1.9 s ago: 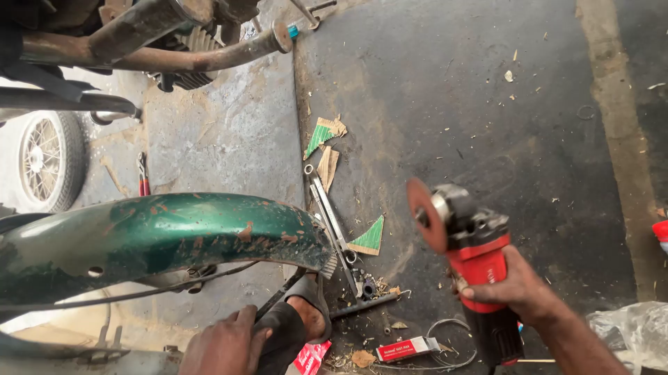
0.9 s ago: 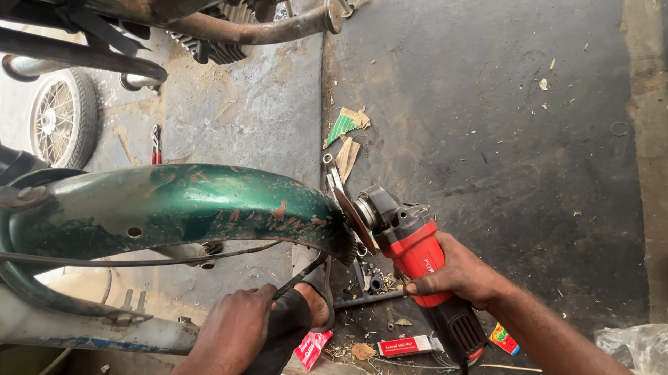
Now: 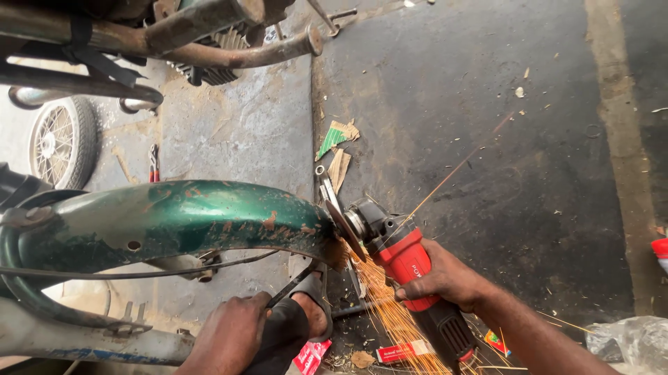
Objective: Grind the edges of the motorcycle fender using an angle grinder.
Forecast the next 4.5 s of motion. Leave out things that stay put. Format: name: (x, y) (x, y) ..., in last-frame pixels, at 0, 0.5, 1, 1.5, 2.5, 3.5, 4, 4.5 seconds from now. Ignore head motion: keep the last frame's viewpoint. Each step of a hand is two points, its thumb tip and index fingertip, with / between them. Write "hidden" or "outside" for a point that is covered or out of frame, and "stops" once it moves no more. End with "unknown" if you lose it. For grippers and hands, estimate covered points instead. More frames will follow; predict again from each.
red and black angle grinder: (406, 260) (436, 269) (420, 265) (402, 262) (403, 263) (441, 254) (445, 250) (426, 260)
left hand: (266, 313)/(262, 309) (271, 309)/(267, 304) (272, 309)/(269, 302) (270, 312)/(268, 307) (272, 313)/(270, 309) (277, 312)/(279, 286) (300, 300)/(298, 271) (283, 297)/(287, 282)
right hand: (400, 295)/(394, 258) (425, 301)/(422, 256) (417, 300)/(402, 265) (400, 294)/(388, 260) (399, 294)/(389, 264) (438, 287)/(422, 251) (441, 283)/(418, 241) (431, 288)/(403, 249)

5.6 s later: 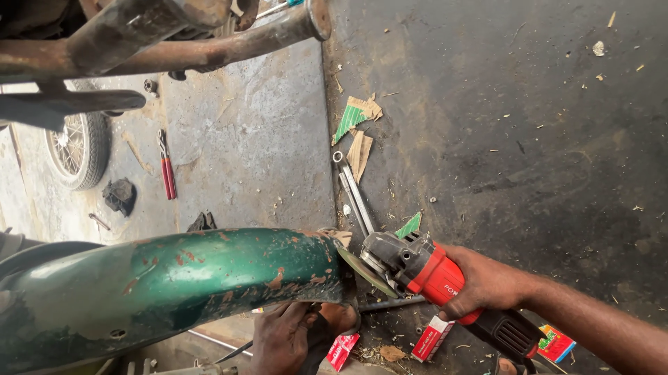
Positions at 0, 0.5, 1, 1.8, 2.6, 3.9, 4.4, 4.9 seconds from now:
left hand: (304, 315)/(315, 298) (303, 318)/(314, 294) (305, 317)/(311, 298) (306, 316)/(313, 297) (309, 317)/(312, 299) (322, 330)/(311, 305) (305, 315)/(313, 295) (310, 311)/(311, 298)
right hand: (445, 318)/(420, 269) (440, 321)/(413, 268) (437, 314)/(424, 267) (440, 320)/(418, 266) (444, 319)/(417, 265) (438, 324)/(416, 273) (435, 324)/(413, 266) (429, 324)/(410, 269)

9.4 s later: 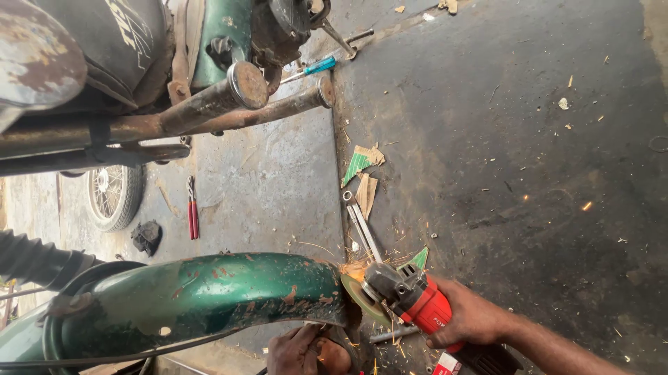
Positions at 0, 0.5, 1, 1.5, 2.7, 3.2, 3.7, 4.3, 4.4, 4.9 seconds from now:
red and black angle grinder: (428, 308) (433, 288) (424, 299) (470, 293) (429, 310) (425, 312) (423, 310) (423, 305) stops
left hand: (320, 339)/(324, 318) (312, 308)/(316, 292) (320, 332)/(325, 320) (322, 334)/(323, 331) (313, 338)/(323, 317) (316, 336)/(321, 320) (313, 338)/(319, 321) (315, 336)/(319, 324) (316, 335)/(318, 324) (317, 336)/(321, 319)
right hand: (434, 344)/(408, 295) (438, 312)/(422, 271) (427, 336)/(405, 289) (470, 323)/(450, 278) (433, 346)/(411, 293) (426, 347)/(406, 289) (427, 350)/(410, 297) (426, 346)/(406, 286) (429, 345)/(404, 283) (428, 343)/(411, 292)

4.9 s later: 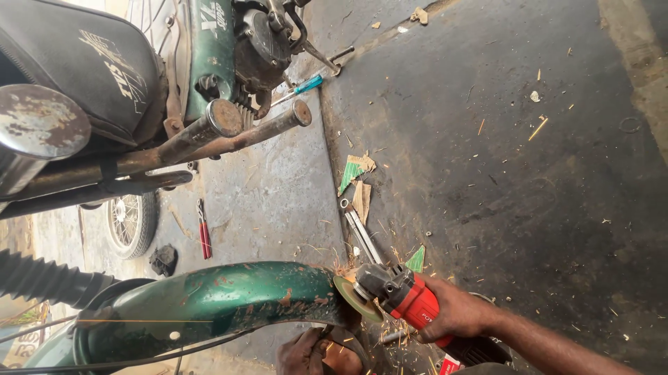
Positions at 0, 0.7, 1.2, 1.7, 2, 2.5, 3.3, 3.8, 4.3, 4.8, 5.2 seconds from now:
red and black angle grinder: (416, 304) (416, 302) (417, 302) (415, 299) (413, 295) (445, 303) (429, 305) (424, 304) stops
right hand: (422, 341)/(406, 294) (422, 336)/(406, 294) (423, 338)/(404, 288) (422, 337)/(401, 291) (421, 331)/(399, 286) (447, 340)/(421, 284) (435, 339)/(414, 297) (434, 339)/(408, 288) (433, 339)/(408, 291) (432, 341)/(406, 296) (431, 341)/(405, 289)

